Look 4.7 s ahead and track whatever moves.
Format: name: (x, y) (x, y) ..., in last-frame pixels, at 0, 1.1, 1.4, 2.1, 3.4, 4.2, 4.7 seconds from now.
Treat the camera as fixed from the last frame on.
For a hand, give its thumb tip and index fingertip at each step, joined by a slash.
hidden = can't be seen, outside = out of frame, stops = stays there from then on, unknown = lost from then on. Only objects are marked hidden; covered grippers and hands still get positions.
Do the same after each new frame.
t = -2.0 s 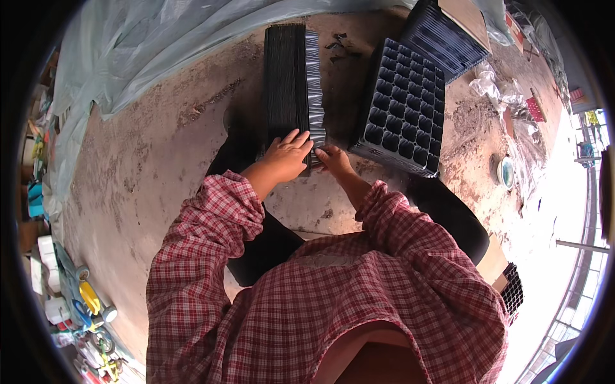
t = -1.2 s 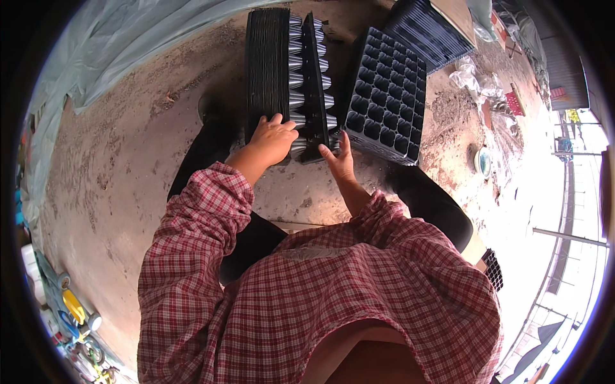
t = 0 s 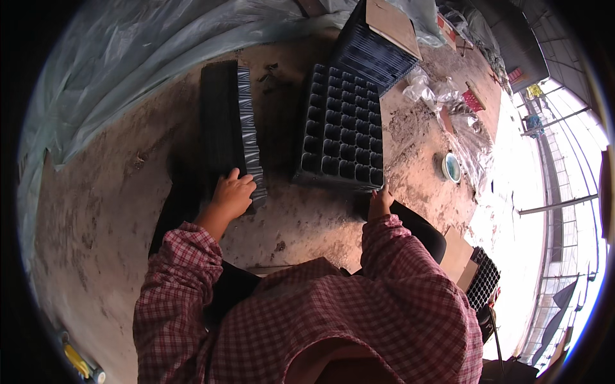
black plastic seedling tray: (248, 130) (269, 135) (278, 129) (347, 120) (347, 126) stops
left hand: (248, 201)/(250, 190) (248, 196)/(254, 177) (246, 197)/(252, 177) (248, 199)/(254, 177) (245, 189)/(255, 177) (248, 191)/(253, 183) (248, 187)/(261, 177)
right hand: (388, 182)/(383, 184) (282, 192)/(301, 177) (306, 165)/(312, 156) (386, 168)/(376, 166) (274, 183)/(272, 187) (264, 185)/(264, 182) (265, 181)/(262, 181)

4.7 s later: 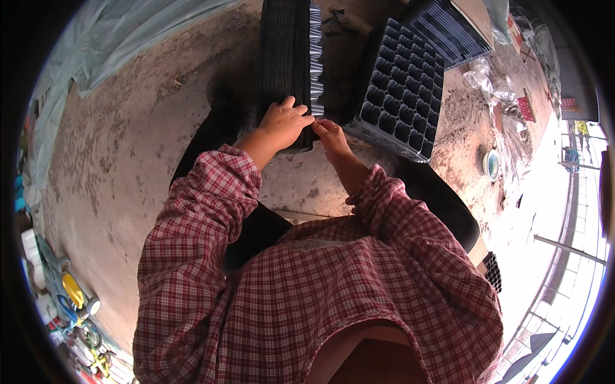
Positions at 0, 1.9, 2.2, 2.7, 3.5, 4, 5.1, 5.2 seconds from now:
black plastic seedling tray: (315, 71) (338, 72) (353, 43) (420, 70) (413, 83) (413, 83) hidden hidden
black plastic seedling tray: hidden (315, 64) (311, 61) (311, 61) (317, 62) (342, 54) (408, 85) (408, 85)
left hand: (295, 125)/(311, 117) (299, 125)/(305, 124) (298, 125)/(303, 125) (296, 130)/(299, 127) (298, 129)/(316, 104) (299, 131)/(306, 118) (305, 132)/(313, 106) (305, 133)/(311, 106)
right hand: (313, 123)/(309, 122) (322, 120)/(345, 100) (363, 107)/(381, 76) (443, 122)/(450, 111) (306, 132)/(328, 108) (362, 116)/(373, 87) (320, 132)/(321, 125) (310, 130)/(308, 125)

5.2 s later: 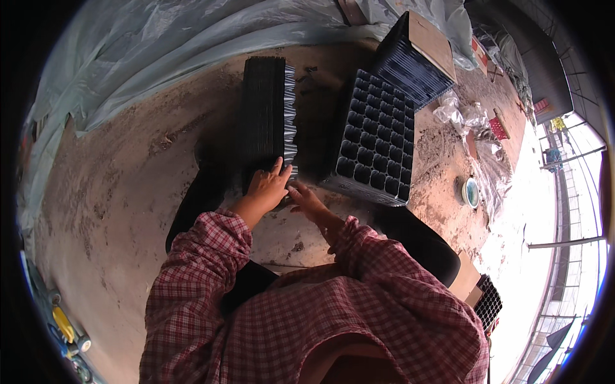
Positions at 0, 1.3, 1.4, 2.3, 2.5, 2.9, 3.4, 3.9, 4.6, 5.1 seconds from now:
black plastic seedling tray: (290, 123) (303, 133) (304, 135) (388, 137) (383, 137) (376, 136) (376, 136) (376, 136) hidden hidden
black plastic seedling tray: hidden (285, 130) (285, 130) (285, 130) (285, 130) (285, 130) (287, 133) (306, 140) (350, 110) (384, 135)
left hand: (284, 191)/(288, 166) (278, 185)/(277, 188) (278, 185)/(277, 188) (281, 185)/(281, 186) (278, 186)/(278, 187) (278, 188)/(280, 187) (280, 187)/(282, 163) (278, 186)/(279, 170) stops
right hand: (289, 188)/(288, 183) (314, 185)/(320, 176) (321, 177)/(325, 171) (417, 186)/(416, 188) (413, 186)/(410, 189) (415, 182)/(421, 183) (291, 189)/(292, 184) (321, 193)/(334, 185) (406, 155)/(403, 148) (403, 189)/(402, 188)

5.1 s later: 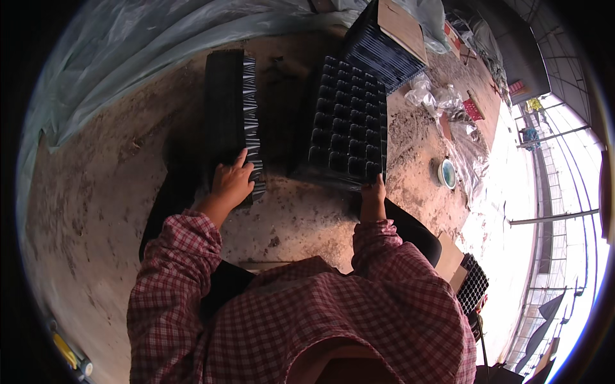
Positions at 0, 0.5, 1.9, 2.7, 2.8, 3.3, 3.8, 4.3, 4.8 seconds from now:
black plastic seedling tray: (250, 120) (250, 120) (277, 132) (352, 93) (356, 104) (345, 120) stops
left hand: (249, 182)/(247, 170) (248, 183)/(247, 165) (246, 183)/(243, 168) (248, 184)/(245, 167) (247, 185)/(244, 168) (246, 185)/(243, 168) (249, 182)/(245, 157) (246, 181)/(247, 161) (245, 182)/(244, 168)
right hand: (373, 174)/(373, 173) (330, 161)/(327, 160) (283, 191)/(296, 171) (402, 154)/(405, 152) (398, 162)/(401, 160) (389, 181)/(390, 182) (252, 184)/(253, 182) (278, 183)/(274, 185) (259, 182)/(258, 181)

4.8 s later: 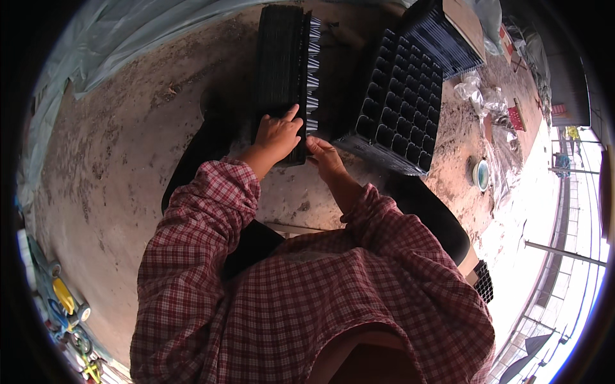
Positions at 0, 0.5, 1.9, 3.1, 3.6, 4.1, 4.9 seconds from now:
black plastic seedling tray: (311, 84) (310, 84) (336, 82) (410, 98) stops
left hand: (294, 139)/(296, 124) (300, 141)/(303, 117) (295, 136)/(292, 141) (298, 137)/(296, 137) (299, 140)/(303, 113) (296, 137)/(294, 125) (297, 139)/(305, 122)
right hand: (308, 141)/(306, 141) (306, 139)/(304, 139) (349, 129)/(356, 114) (330, 143)/(328, 137) (308, 140)/(305, 143) (307, 143)/(309, 139) (301, 137)/(298, 134)

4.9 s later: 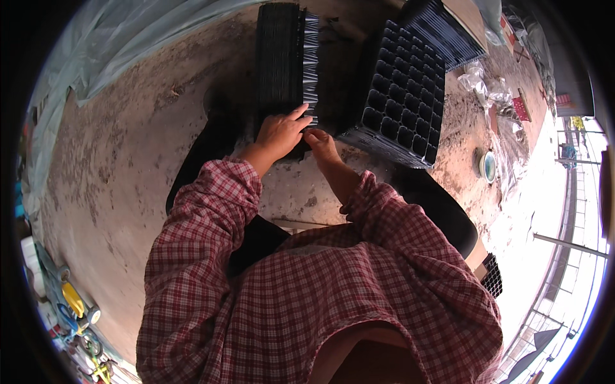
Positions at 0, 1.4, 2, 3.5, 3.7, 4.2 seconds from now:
black plastic seedling tray: (310, 77) (367, 76) (423, 96) (411, 91) (411, 91) hidden
black plastic seedling tray: hidden (300, 75) (300, 75) (326, 83) (329, 81) (410, 61)
left hand: (301, 135)/(308, 119) (297, 133)/(296, 128) (300, 134)/(297, 130) (301, 133)/(299, 124) stops
right hand: (305, 133)/(302, 131) (402, 137)/(412, 105) (443, 155)/(443, 142) (334, 147)/(350, 132) (336, 140)/(348, 123) (444, 132)/(446, 125)

